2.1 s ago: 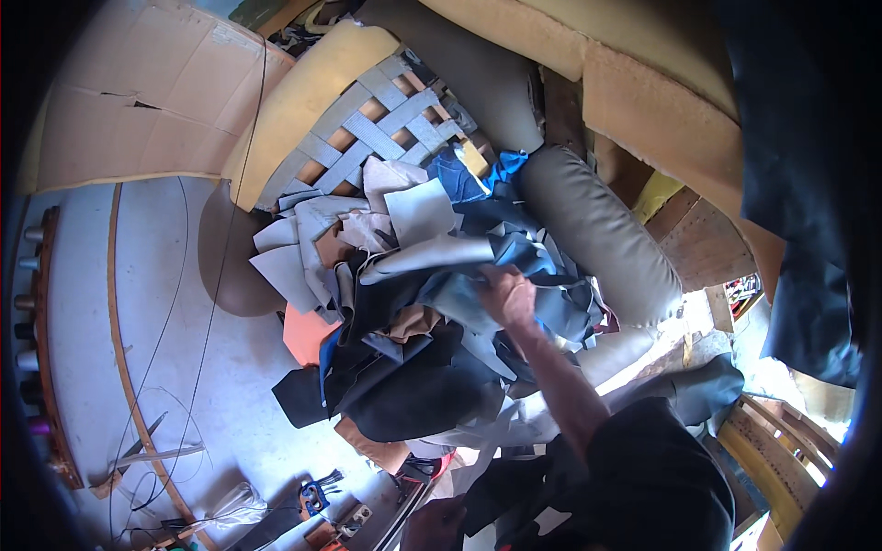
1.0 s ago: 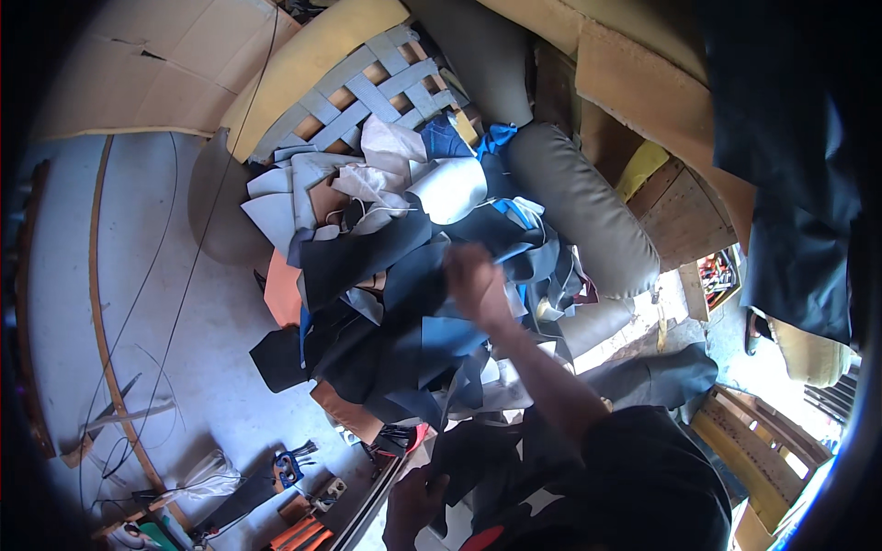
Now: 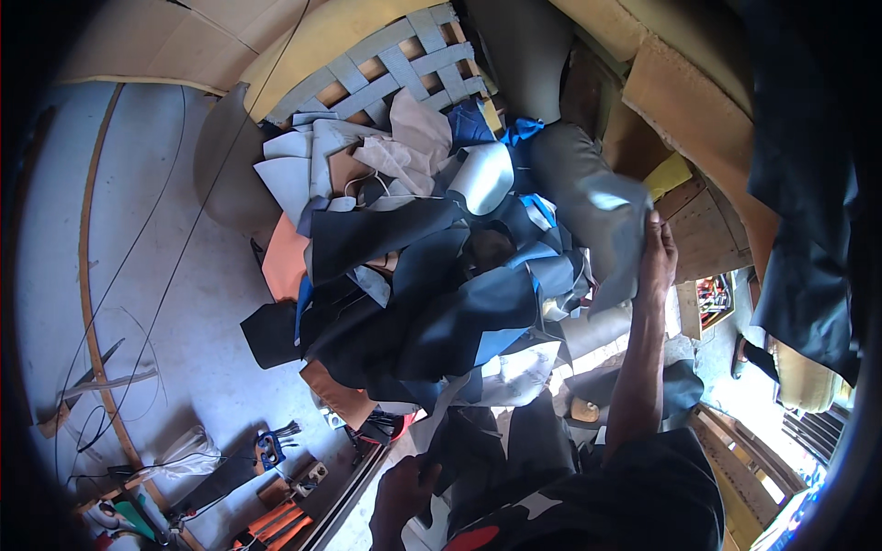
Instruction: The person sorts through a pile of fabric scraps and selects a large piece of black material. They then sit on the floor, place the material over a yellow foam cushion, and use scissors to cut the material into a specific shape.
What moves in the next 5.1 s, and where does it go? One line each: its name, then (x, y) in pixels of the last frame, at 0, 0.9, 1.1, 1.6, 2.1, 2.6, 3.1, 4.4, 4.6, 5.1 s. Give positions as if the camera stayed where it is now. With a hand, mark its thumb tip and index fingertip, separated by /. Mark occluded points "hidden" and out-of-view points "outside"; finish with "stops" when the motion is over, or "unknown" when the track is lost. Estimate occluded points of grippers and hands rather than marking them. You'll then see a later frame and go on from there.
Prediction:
bunch of black vinyl scraps: (462, 452) (460, 461) (456, 462) (429, 460) (380, 471) (402, 452) (416, 448) (452, 461) (437, 484) (546, 489)
curved black vinyl scrap: hidden (434, 190) (493, 167) (423, 361) (409, 452) hidden hidden hidden hidden hidden
checkered fabric scrap: (613, 234) (600, 274) stops
long black vinyl offcut: hidden hidden hidden hidden (506, 251) (495, 261) (629, 328) outside outside (601, 512)
left hand: (438, 469)/(430, 461) (443, 475)/(438, 465) (439, 476)/(433, 465) (432, 468)/(379, 436) (353, 479)/(348, 468) (391, 479)/(383, 488) (413, 477)/(403, 482) (434, 500)/(398, 490) (452, 508)/(414, 498) (514, 538)/(487, 527)
right hand: (651, 212)/(639, 215) (455, 151)/(466, 145) (508, 122)/(516, 126) (420, 423)/(402, 406) (494, 420)/(486, 412) (477, 290)/(476, 274) (728, 335)/(720, 327) unknown

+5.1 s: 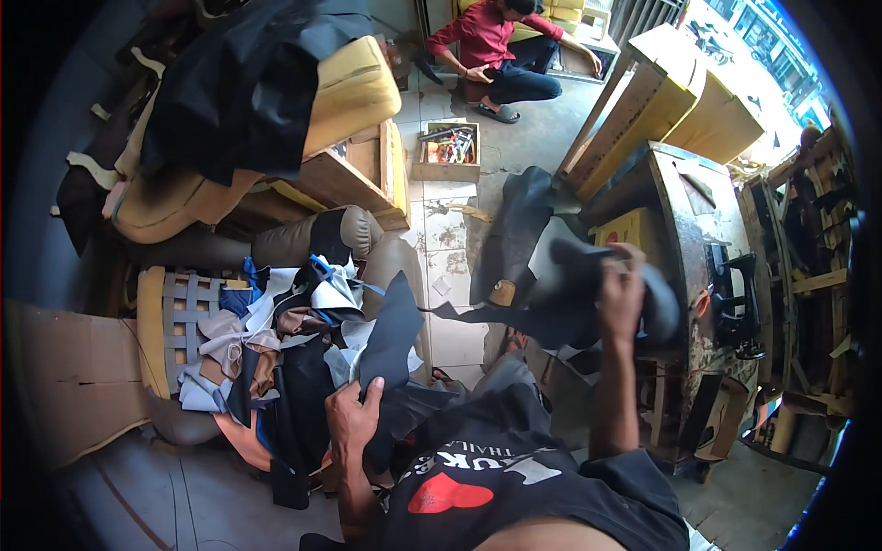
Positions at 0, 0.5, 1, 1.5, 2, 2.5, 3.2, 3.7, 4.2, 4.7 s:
large black vinyl sheet with white backing: (525, 204) (525, 204) (525, 204) (525, 204) (525, 204) (525, 204) (523, 205) (531, 232) (526, 265) (523, 262)
rounded black vinyl piece: (496, 262) (496, 262) (496, 262) (496, 262) (496, 262) (496, 262) (507, 259) (481, 212) (476, 222) (465, 249)
yellow foam motorcycle seat: (514, 231) (514, 231) (514, 231) (514, 231) (514, 231) (514, 231) (518, 230) (514, 194) (513, 211) (513, 211)
bunch of black vinyl scraps: (389, 344) (273, 367) (333, 343) hidden hidden hidden hidden hidden hidden hidden
long black vinyl offcut: (579, 296) (308, 300) stops
black vinyl scrap with grey backing: (555, 250) (555, 250) (555, 250) (555, 250) (563, 246) (594, 333) (591, 318) stops
left hand: (380, 380)/(364, 396) (206, 369)/(189, 382) (505, 389)/(481, 378) (492, 324)/(486, 319) (513, 306)/(524, 290) (505, 297)/(515, 286) (485, 279)/(494, 272) (458, 230)/(463, 228) (423, 230)/(433, 223) (422, 266)/(430, 255)
right hand: (609, 259)/(613, 245) (476, 341)/(460, 331) (583, 381)/(588, 386) (559, 310)/(564, 309) (557, 269)/(560, 266) (612, 362)/(620, 359) (537, 232)/(537, 233) (542, 282)/(546, 284) (540, 296)/(544, 288) (522, 292)/(521, 282)

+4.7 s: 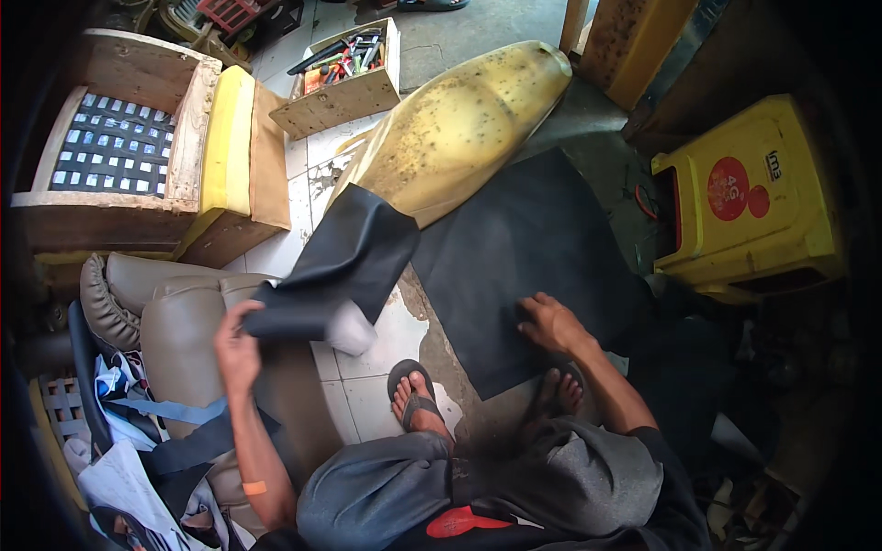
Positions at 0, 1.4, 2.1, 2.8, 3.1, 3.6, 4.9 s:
large black vinyl sheet with white backing: (517, 262) (540, 298) (535, 287) (539, 285) (542, 285) (538, 190) (575, 309)
rounded black vinyl piece: (338, 269) (357, 338) stops
left hand: (249, 333)/(255, 307) (464, 355)/(474, 340) (451, 276)/(442, 268) (456, 259)/(455, 252) (457, 257)/(458, 252) (427, 140)/(429, 132) (406, 277)/(413, 269)
right hand: (526, 330)/(523, 304) (630, 339)/(632, 331) (587, 238)/(587, 232) (593, 233)/(589, 220) (606, 238)/(602, 226) (661, 214)/(663, 202) (748, 334)/(734, 309)

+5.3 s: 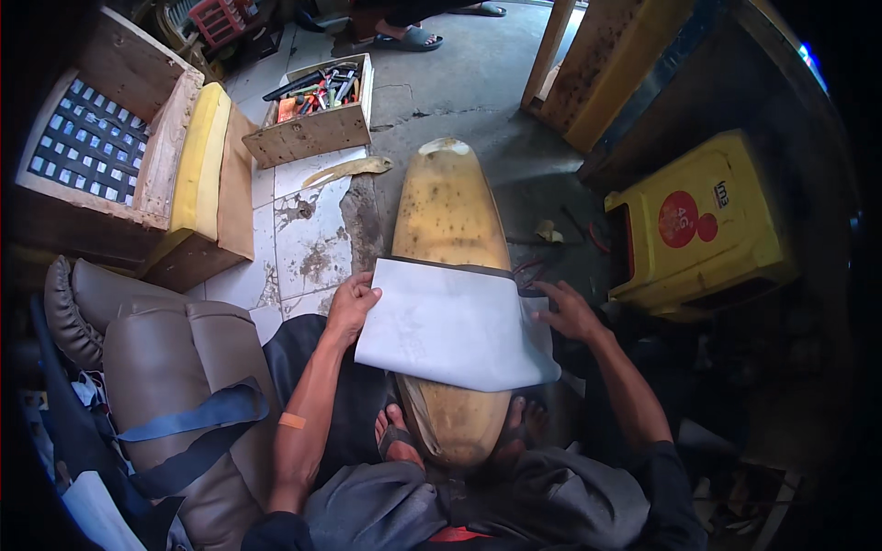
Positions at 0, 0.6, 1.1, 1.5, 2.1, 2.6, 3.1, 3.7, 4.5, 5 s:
large black vinyl sheet with white backing: (452, 324) (409, 268) (449, 122) (429, 188) (444, 250) (451, 246) (451, 250) (469, 178) (462, 155) (463, 272)
yellow foam motorcycle seat: (452, 269) (452, 269) (452, 269) (452, 269) (452, 269) (452, 269) (446, 345) (459, 259) (471, 94) (471, 94)
left hand: (379, 290)/(379, 285) (290, 218)/(298, 202) (268, 41)/(279, 32) (280, 250)/(292, 241) (348, 319)/(356, 320) (384, 287)/(384, 284) (379, 290)/(402, 299) (400, 207)/(393, 209) (431, 235)/(434, 244) (455, 373)/(458, 383)
right hand: (535, 315)/(535, 287) (505, 305)/(484, 236) (563, 78)/(566, 61) (524, 254)/(513, 244) (527, 332)/(520, 320) (521, 278)/(524, 271) (521, 292)/(499, 305) (542, 218)/(558, 208) (527, 253)/(506, 261) (523, 288)/(511, 290)

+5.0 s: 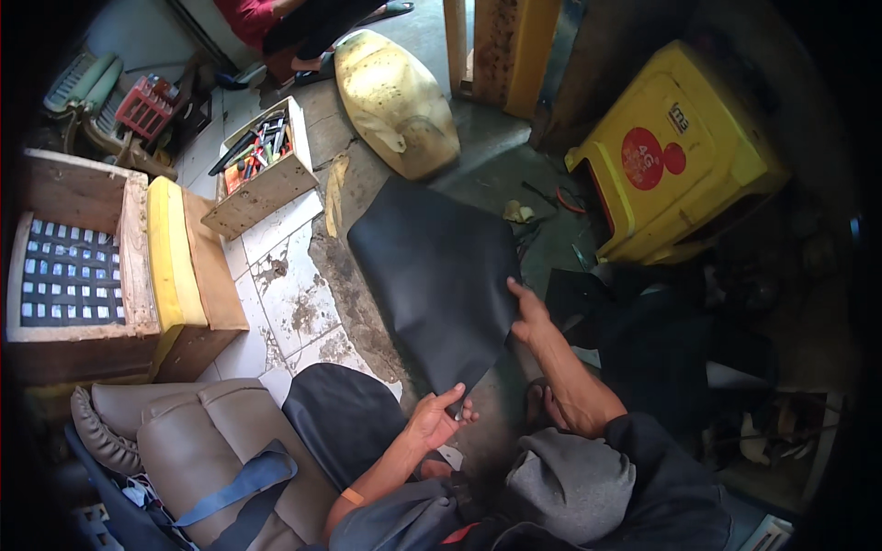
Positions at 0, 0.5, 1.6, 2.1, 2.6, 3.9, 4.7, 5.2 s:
large black vinyl sheet with white backing: (441, 282) (444, 283) (440, 290) (430, 294) (437, 293) (436, 309) (441, 310) (433, 300)
left hand: (460, 385)/(466, 393) (452, 381)/(453, 394) (343, 402)/(330, 401) (341, 345)/(323, 342) (362, 356)/(345, 343) (416, 340)/(410, 340) (420, 341)/(409, 344) (504, 344)/(503, 330)
right hand: (507, 278)/(497, 282) (520, 265)/(522, 266) (533, 343)/(541, 344) (528, 254)/(527, 238) (513, 292)/(523, 283) (509, 347)/(514, 322) stops

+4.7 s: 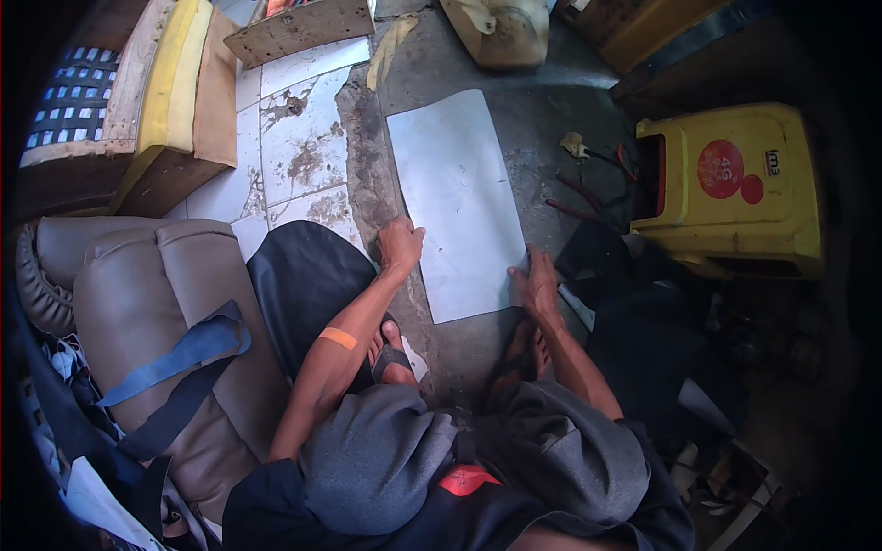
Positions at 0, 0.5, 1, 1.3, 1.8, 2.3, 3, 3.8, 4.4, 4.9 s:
orange-handled scissors: (622, 161) (622, 161) (622, 161) (622, 161) (627, 170) (589, 149) (645, 159) (593, 296) (540, 314) (539, 317)
left hand: (422, 231)/(409, 230) (514, 266)/(518, 252) (519, 293)/(534, 280) (522, 295)/(526, 288) (522, 306)/(527, 299) (526, 305)/(530, 302) (526, 295)/(526, 291) (530, 284)/(529, 281) stops
right hand: (514, 270)/(528, 247) (513, 273)/(525, 251) (517, 297)/(525, 293) (587, 239)/(591, 233) (618, 173)/(624, 176) (613, 180)/(618, 165) (643, 163)/(637, 162) (568, 314)/(575, 306) (522, 325)/(546, 327) (523, 325)/(537, 329)

